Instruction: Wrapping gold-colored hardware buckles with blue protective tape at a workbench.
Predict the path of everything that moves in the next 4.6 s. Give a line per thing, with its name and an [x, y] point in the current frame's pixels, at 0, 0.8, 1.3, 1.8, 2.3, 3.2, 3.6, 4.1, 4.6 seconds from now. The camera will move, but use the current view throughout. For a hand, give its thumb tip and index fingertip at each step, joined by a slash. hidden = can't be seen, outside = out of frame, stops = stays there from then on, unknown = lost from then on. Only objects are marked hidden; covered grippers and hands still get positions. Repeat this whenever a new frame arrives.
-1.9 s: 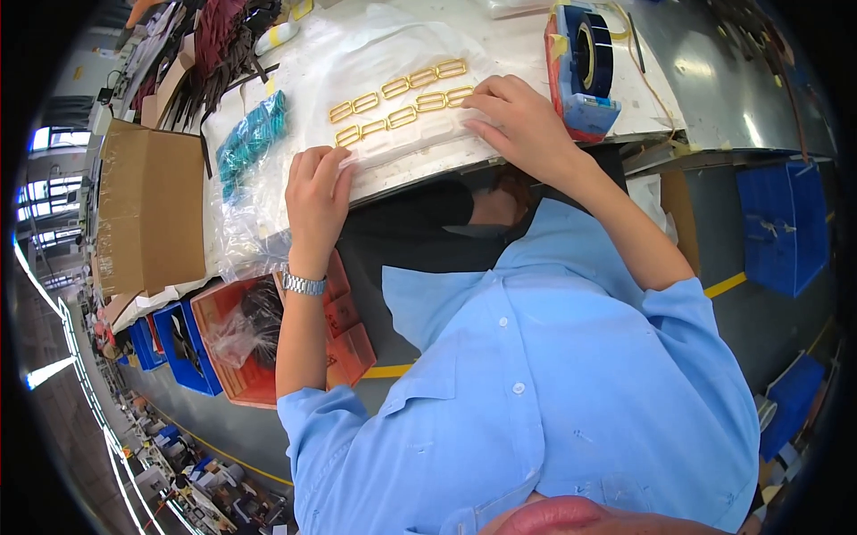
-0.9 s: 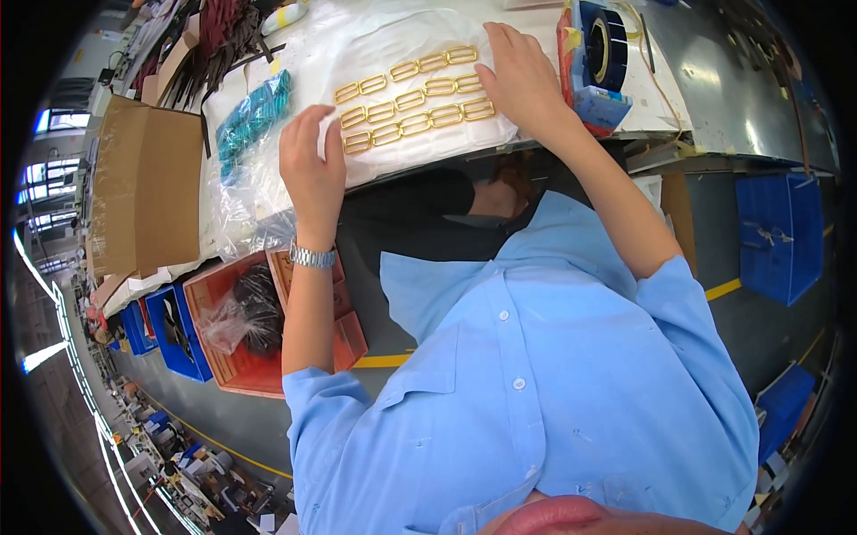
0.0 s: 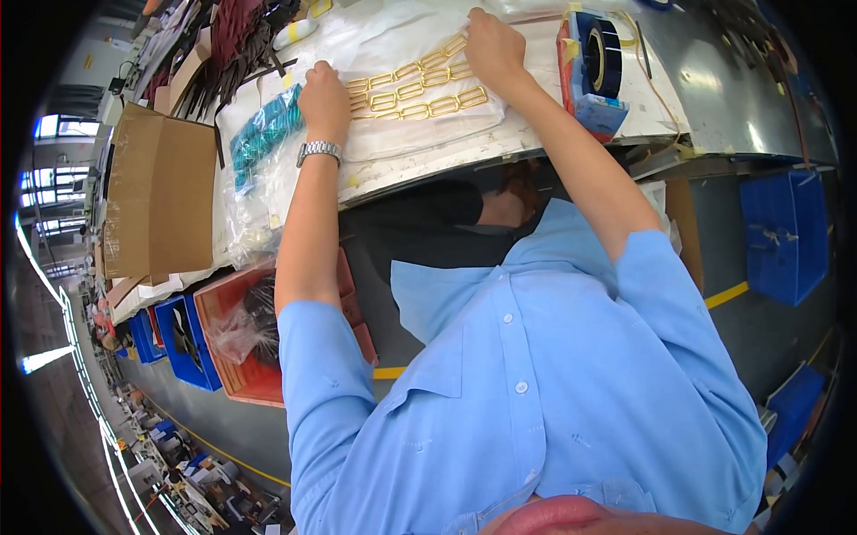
white tissue paper sheet: [410, 78] [423, 86] [421, 116] [536, 69] stops
gold rectangular buckle: hidden hidden [482, 119] [482, 119] [482, 119] [483, 118] [542, 97] [605, 48] [593, 144]
left hand: [334, 70]/[327, 74] [359, 157]/[357, 153] [371, 211]/[374, 202] [360, 226]/[361, 216] [432, 152]/[432, 147] [480, 132]/[482, 126] [538, 90]/[533, 89] [610, 45]/[606, 45] [590, 131]/[587, 139]
right hand: [470, 28]/[474, 21] [504, 122]/[499, 108] [510, 132]/[493, 116] [539, 184]/[532, 175] [560, 217]/[554, 211] [604, 103]/[606, 107] [595, 109]/[604, 114] [596, 107]/[599, 109] [605, 170]/[597, 174]

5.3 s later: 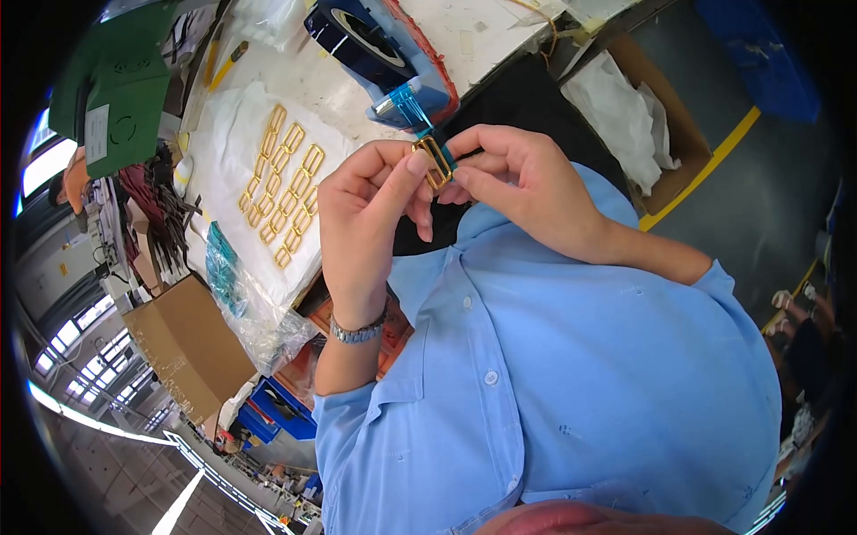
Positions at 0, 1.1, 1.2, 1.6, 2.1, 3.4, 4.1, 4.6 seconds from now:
gold rectangular buckle: [433, 162] [435, 159] [439, 157] [436, 156] [426, 138] [412, 153] [416, 134] [412, 135]
left hand: [415, 155]/[427, 160] [420, 151]/[443, 139] [426, 147]/[451, 134] [424, 143]/[447, 142] [417, 143]/[436, 135] [402, 166]/[411, 156] [397, 124]/[407, 143] [392, 124]/[401, 145]
right hand: [459, 172]/[440, 168] [457, 156]/[441, 176] [460, 153]/[443, 176] [466, 166]/[455, 202] [450, 113]/[423, 131] [445, 148]/[410, 163] [440, 118]/[414, 127] [422, 117]/[410, 127]

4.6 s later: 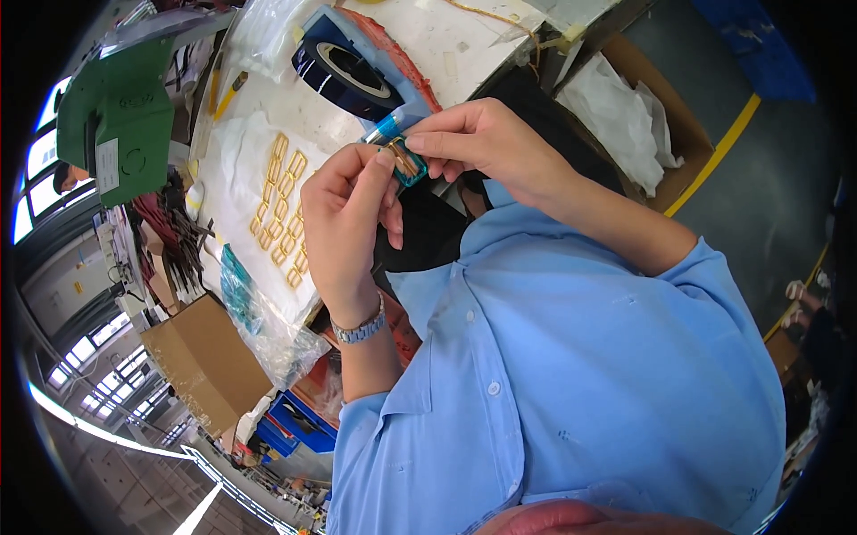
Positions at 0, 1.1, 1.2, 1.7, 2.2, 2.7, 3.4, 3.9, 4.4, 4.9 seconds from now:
gold rectangular buckle: [404, 160] [400, 176] [402, 177] [406, 160] [399, 159] [420, 159] [428, 208] [394, 213] [327, 201] [354, 175]
left hand: [384, 152]/[394, 172] [396, 187]/[380, 169] [394, 187]/[381, 170] [385, 157]/[386, 149] [387, 151]/[390, 148] [409, 158]/[406, 160] [420, 205]/[417, 191] [402, 223]/[374, 199] [345, 205]/[320, 188] [355, 185]/[339, 167]
right hand: [412, 144]/[403, 152] [423, 157]/[408, 170] [425, 159]/[410, 172] [433, 136]/[410, 153] [411, 132]/[401, 153] [421, 142]/[417, 159] [435, 201]/[428, 193] [405, 198]/[404, 200] [410, 215]/[380, 190] [435, 223]/[413, 205]

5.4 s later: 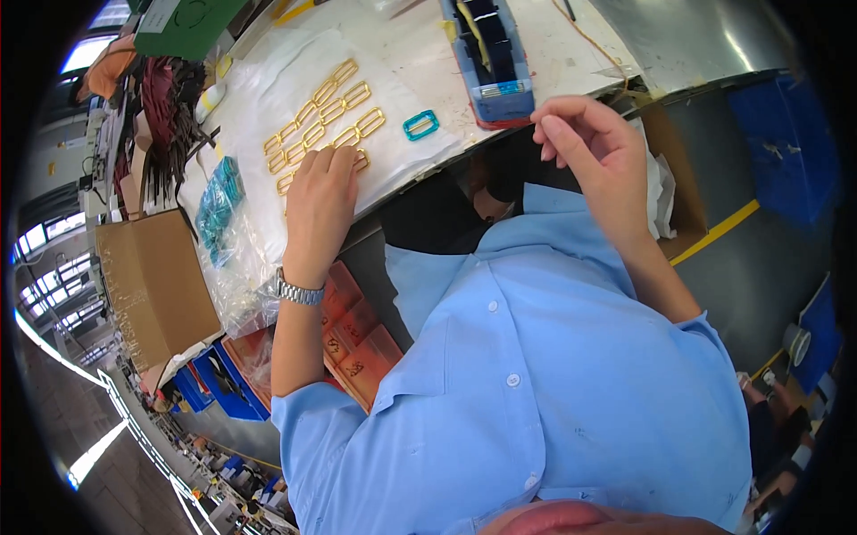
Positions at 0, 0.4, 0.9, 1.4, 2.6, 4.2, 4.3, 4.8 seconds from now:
gold rectangular buckle: [358, 160] [355, 158] [493, 32] [463, 1] [513, 154] [512, 144] [509, 138] [503, 139]
left hand: [351, 170]/[351, 158] [352, 176]/[351, 166] [472, 43]/[480, 39] [444, 19]/[450, 14] [506, 151]/[506, 164] [494, 142]/[515, 148] [494, 141]/[511, 141] [490, 145]/[509, 138]
right hand: [546, 125]/[534, 122] [514, 93]/[528, 80] [508, 90]/[522, 82] [507, 92]/[510, 86] [534, 157]/[523, 165] [548, 142]/[525, 150] [539, 126]/[507, 131] [525, 122]/[489, 138]

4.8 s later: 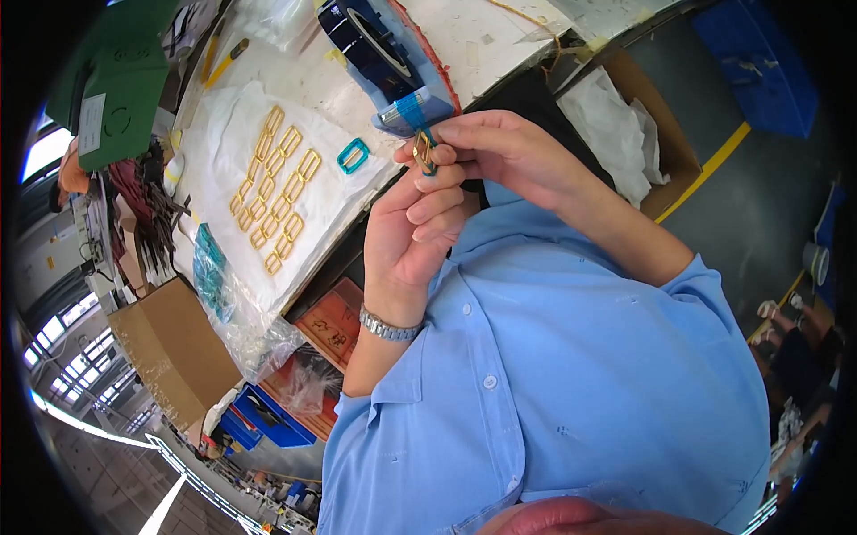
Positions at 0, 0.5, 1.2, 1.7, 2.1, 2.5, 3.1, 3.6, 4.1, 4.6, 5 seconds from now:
gold rectangular buckle: [424, 152] [420, 148] [410, 141] [421, 162] [421, 149] [416, 149] [421, 151] [412, 151] [413, 154] [421, 145] [412, 145]
left hand: [415, 160]/[431, 149] [409, 155]/[424, 151] [405, 177]/[392, 161] [411, 168]/[415, 174] [408, 140]/[414, 162] [400, 134]/[403, 163] [406, 133]/[408, 158] [418, 173]/[401, 153] [407, 169]/[396, 155] [402, 141]/[399, 139] [390, 135]/[392, 136]
right hand: [449, 122]/[419, 149] [435, 127]/[406, 142] [439, 127]/[406, 136] [452, 164]/[417, 172] [453, 146]/[422, 154] [429, 135]/[411, 143] [428, 128]/[417, 142] [429, 130]/[413, 145] [440, 141]/[421, 154] [447, 139]/[426, 150] [427, 120]/[408, 134]

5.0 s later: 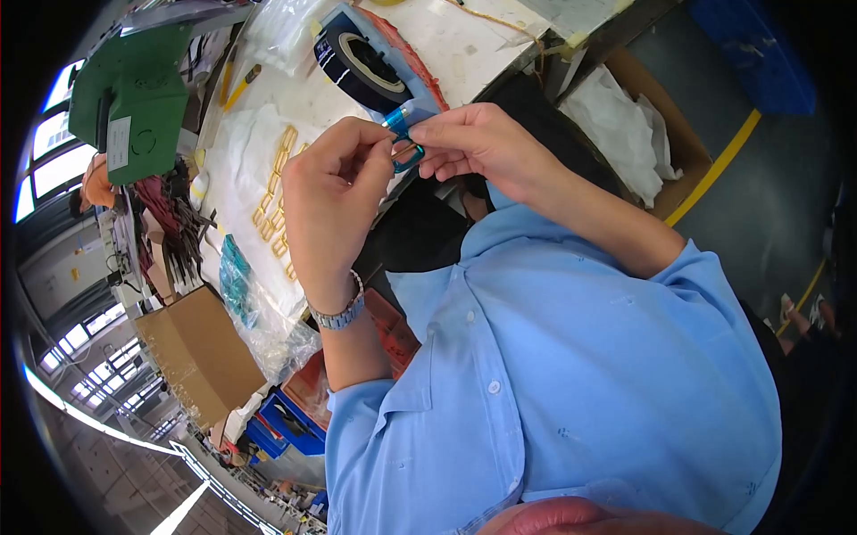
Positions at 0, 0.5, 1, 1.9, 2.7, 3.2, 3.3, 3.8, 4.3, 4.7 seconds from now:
gold rectangular buckle: [406, 154] [410, 147] [405, 146] [418, 152] [418, 155] [436, 175] [428, 178] [430, 210] [407, 189] [424, 215]
left hand: [383, 147]/[386, 147] [395, 130]/[389, 134] [406, 158]/[394, 168] [399, 137]/[408, 157] [405, 140]/[407, 158] [414, 178]/[434, 181] [404, 183]/[427, 183] [407, 196]/[414, 196] [405, 195]/[397, 168] [423, 222]/[399, 191]
right hand: [418, 131]/[405, 145] [418, 128]/[407, 146] [422, 127]/[405, 140] [446, 158]/[429, 159] [418, 134]/[408, 147] [444, 166]/[430, 164] [440, 163]/[428, 172] [448, 220]/[434, 197] [413, 181]/[430, 207] [420, 199]/[438, 217]

